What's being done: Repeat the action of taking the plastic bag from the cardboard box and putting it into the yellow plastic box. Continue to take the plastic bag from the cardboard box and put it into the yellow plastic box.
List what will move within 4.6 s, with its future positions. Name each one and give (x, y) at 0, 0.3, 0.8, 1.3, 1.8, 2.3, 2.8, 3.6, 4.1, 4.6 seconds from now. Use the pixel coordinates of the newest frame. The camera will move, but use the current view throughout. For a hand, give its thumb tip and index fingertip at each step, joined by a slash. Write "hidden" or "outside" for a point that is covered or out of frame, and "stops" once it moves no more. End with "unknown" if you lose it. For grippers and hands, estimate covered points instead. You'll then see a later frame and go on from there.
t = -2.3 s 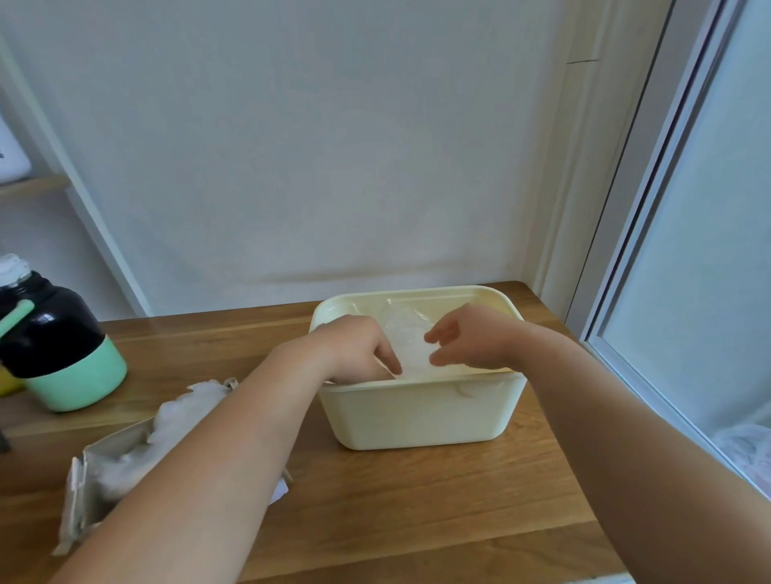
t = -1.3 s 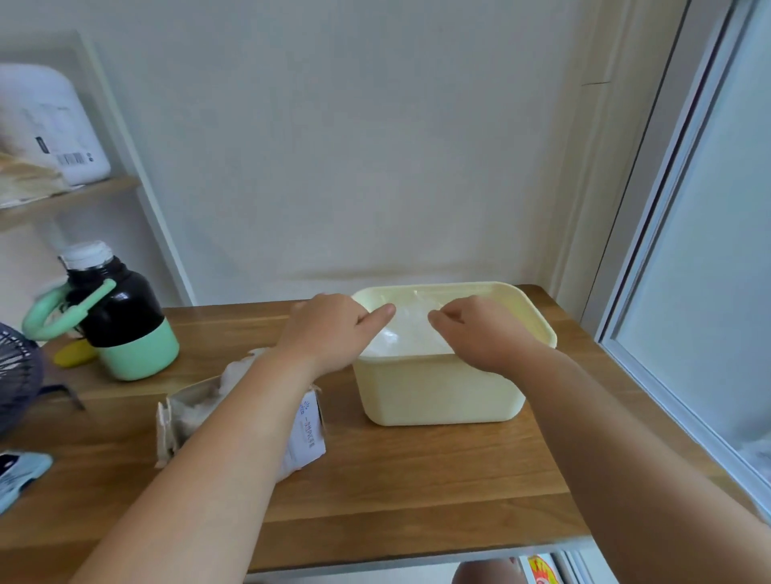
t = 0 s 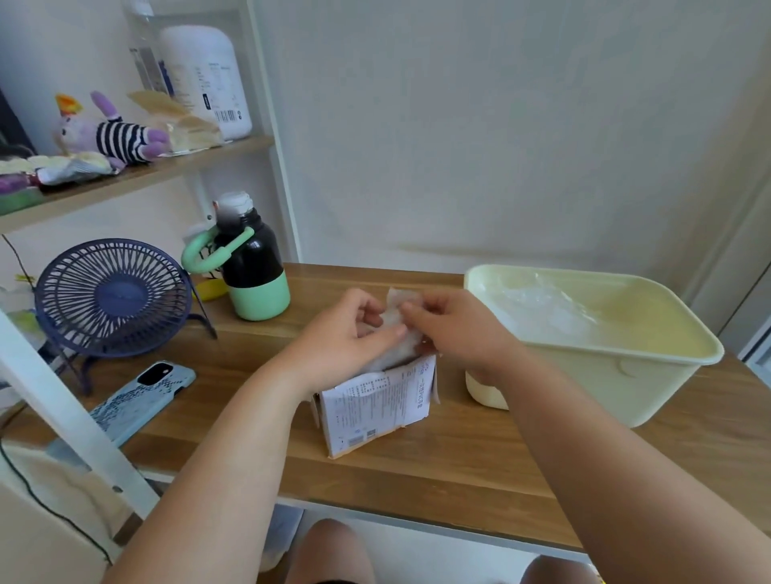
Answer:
clear plastic glove: (395, 325) (444, 262) (529, 250) (542, 275) (537, 271) (576, 315) (582, 314) (555, 321) (545, 309) (545, 309)
left hand: (406, 325)/(389, 308) (407, 290)/(395, 316) (499, 246)/(504, 241) (592, 233)/(558, 228) (504, 205)/(503, 211) (573, 303)/(539, 306) (533, 309)/(543, 295) (528, 349)/(520, 349) (549, 325)/(544, 295) (559, 308)/(543, 332)
right hand: (400, 303)/(405, 326) (485, 220)/(477, 217) (658, 163)/(600, 195) (615, 243)/(611, 239) (625, 269)/(622, 241) (640, 307)/(644, 277) (657, 308)/(625, 266) (579, 363)/(575, 321) (620, 309)/(589, 304) (588, 320)/(618, 353)

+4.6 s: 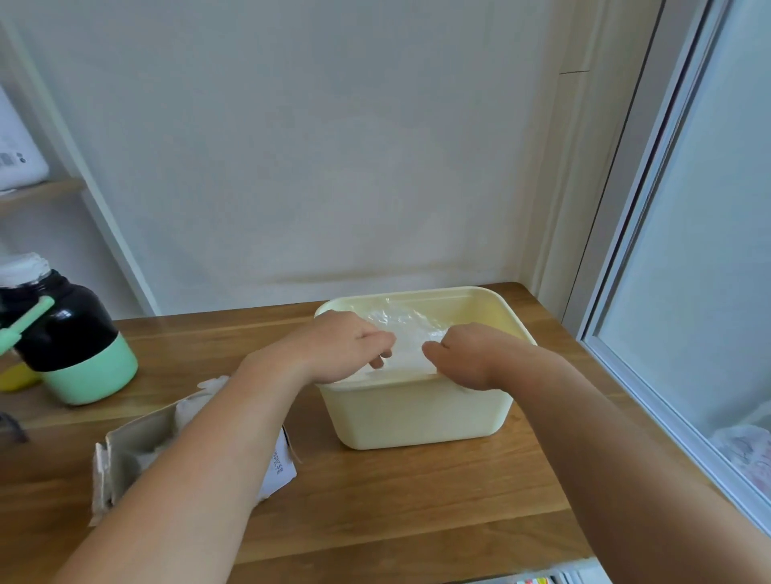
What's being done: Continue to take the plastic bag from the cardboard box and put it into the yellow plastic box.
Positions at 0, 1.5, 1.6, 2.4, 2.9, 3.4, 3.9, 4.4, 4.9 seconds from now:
clear plastic glove: hidden hidden hidden (207, 420) (206, 419) (246, 364) (320, 320) (336, 338) (356, 343)
left hand: (398, 335)/(391, 360) (216, 371)/(235, 353) (203, 403)/(216, 398) (208, 391)/(202, 378) (208, 426)/(206, 394) (229, 414)/(225, 379) (299, 334)/(273, 281) (291, 287)/(290, 263) (328, 311)/(333, 279)
right hand: (428, 340)/(454, 370) (331, 362)/(334, 338) (289, 383)/(287, 380) (226, 411)/(227, 423) (209, 403)/(243, 428) (280, 285)/(264, 321) (382, 209)/(366, 247) (469, 204)/(377, 285) (353, 306)/(338, 274)

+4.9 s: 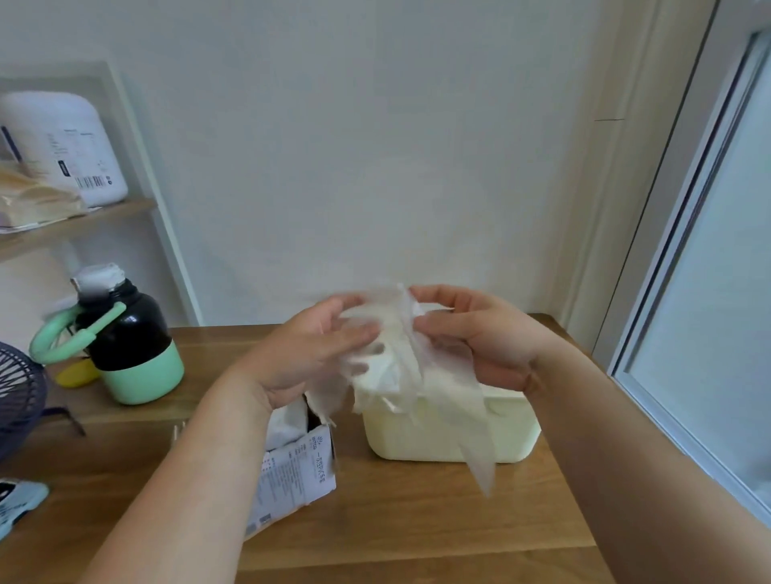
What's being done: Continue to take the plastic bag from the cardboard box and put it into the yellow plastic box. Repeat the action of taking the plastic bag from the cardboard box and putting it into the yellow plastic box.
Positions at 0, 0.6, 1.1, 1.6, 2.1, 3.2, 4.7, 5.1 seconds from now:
clear plastic glove: (407, 361) (409, 325) (449, 335) (445, 350) (441, 357) (406, 357) (406, 357) hidden
clear plastic glove: hidden hidden hidden hidden hidden hidden (283, 374) (319, 334)
left hand: (385, 330)/(386, 302) (331, 280)/(306, 264) (455, 373)/(450, 344) (443, 391)/(449, 363) (416, 390)/(399, 372) (361, 341)/(371, 348) (296, 424)/(259, 378) (313, 377)/(304, 322)
right hand: (408, 327)/(394, 297) (476, 309)/(488, 293) (503, 345)/(503, 329) (464, 374)/(452, 340) (485, 402)/(480, 378) (437, 344)/(416, 336) (317, 330)/(310, 350) (361, 288)/(351, 288)

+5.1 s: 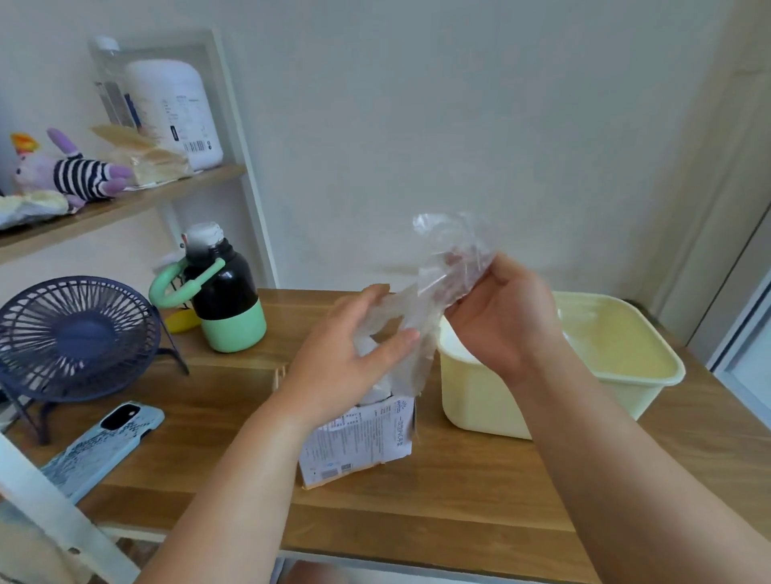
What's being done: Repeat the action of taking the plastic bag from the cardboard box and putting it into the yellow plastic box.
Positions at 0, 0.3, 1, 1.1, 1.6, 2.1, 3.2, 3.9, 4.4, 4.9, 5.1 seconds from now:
clear plastic glove: (431, 289) (466, 299) (550, 270) (534, 304) (521, 328) (523, 337) (512, 326) stops
left hand: (420, 332)/(401, 281) (427, 255)/(445, 268) (566, 289)/(550, 253) (531, 314)/(528, 280) (516, 359)/(511, 331) (496, 359)/(493, 341) (496, 365)/(474, 315) (533, 373)/(514, 327) (561, 367)/(477, 386) (542, 331)/(529, 309) (515, 345)/(484, 371)
right hand: (462, 250)/(457, 248) (552, 228)/(501, 236) (598, 253)/(605, 254) (587, 288)/(585, 281) (538, 347)/(540, 319) (563, 379)/(559, 345) (627, 378)/(646, 345) (626, 368)/(617, 375) (582, 326)/(611, 378) (548, 343)/(549, 368) (558, 347)/(552, 368)

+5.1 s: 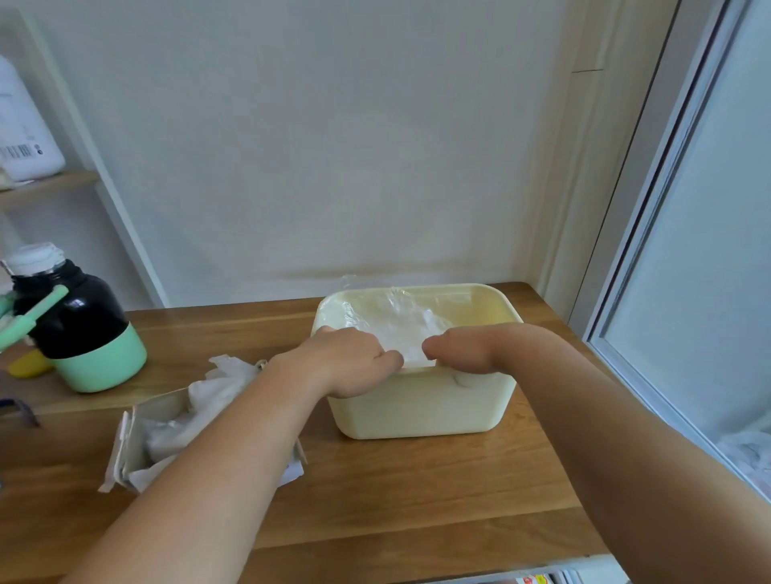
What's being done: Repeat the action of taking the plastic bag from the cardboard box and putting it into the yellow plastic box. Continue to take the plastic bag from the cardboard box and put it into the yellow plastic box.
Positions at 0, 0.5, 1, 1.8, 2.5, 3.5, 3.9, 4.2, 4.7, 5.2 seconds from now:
clear plastic glove: hidden hidden hidden hidden hidden (227, 398) (233, 370) (273, 306) (376, 278) (392, 316)
left hand: (395, 347)/(364, 379) (394, 350)/(388, 371) (402, 340)/(378, 368) (367, 334)/(358, 357) (354, 366)/(350, 326) (230, 384)/(224, 366) (258, 413)/(213, 368) (204, 308)/(228, 291) (334, 264)/(338, 281) (345, 218)/(331, 198)
right hand: (431, 344)/(433, 364) (452, 339)/(430, 333) (454, 329)/(468, 358) (415, 345)/(443, 384) (451, 326)/(450, 294) (221, 397)/(230, 421) (254, 327)/(246, 350) (330, 256)/(310, 254) (482, 191)/(406, 231) (448, 262)/(450, 271)

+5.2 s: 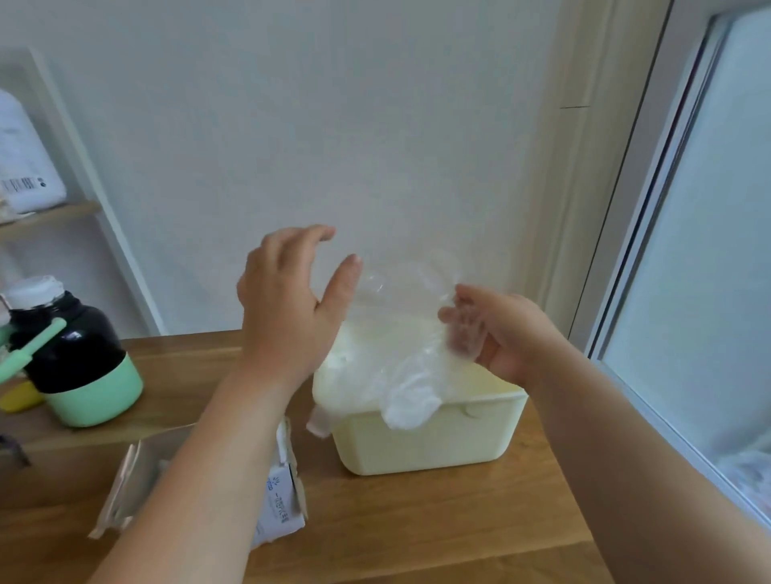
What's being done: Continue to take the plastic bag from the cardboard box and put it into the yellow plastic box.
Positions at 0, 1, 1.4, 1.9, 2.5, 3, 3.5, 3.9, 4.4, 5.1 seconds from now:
clear plastic glove: (398, 349) (433, 361) (396, 369) (396, 369) (396, 369) (396, 369) (396, 369) hidden hidden hidden
clear plastic glove: hidden hidden hidden hidden (238, 449) (226, 446) (244, 413) (314, 360) (379, 363) (426, 361)
left hand: (352, 256)/(337, 233) (416, 372)/(405, 356) (411, 362)/(418, 367) (344, 350)/(349, 334) (226, 468)/(231, 467) (203, 401)/(203, 387) (210, 413)/(214, 433) (248, 392)/(251, 380) (360, 339)/(357, 354) (415, 349)/(413, 325)
right hand: (450, 292)/(453, 302) (476, 355)/(465, 352) (471, 346)/(475, 337) (450, 320)/(447, 307) (255, 446)/(241, 424) (203, 468)/(227, 426) (256, 373)/(252, 397) (367, 284)/(358, 285) (491, 238)/(456, 296) (478, 330)/(480, 286)

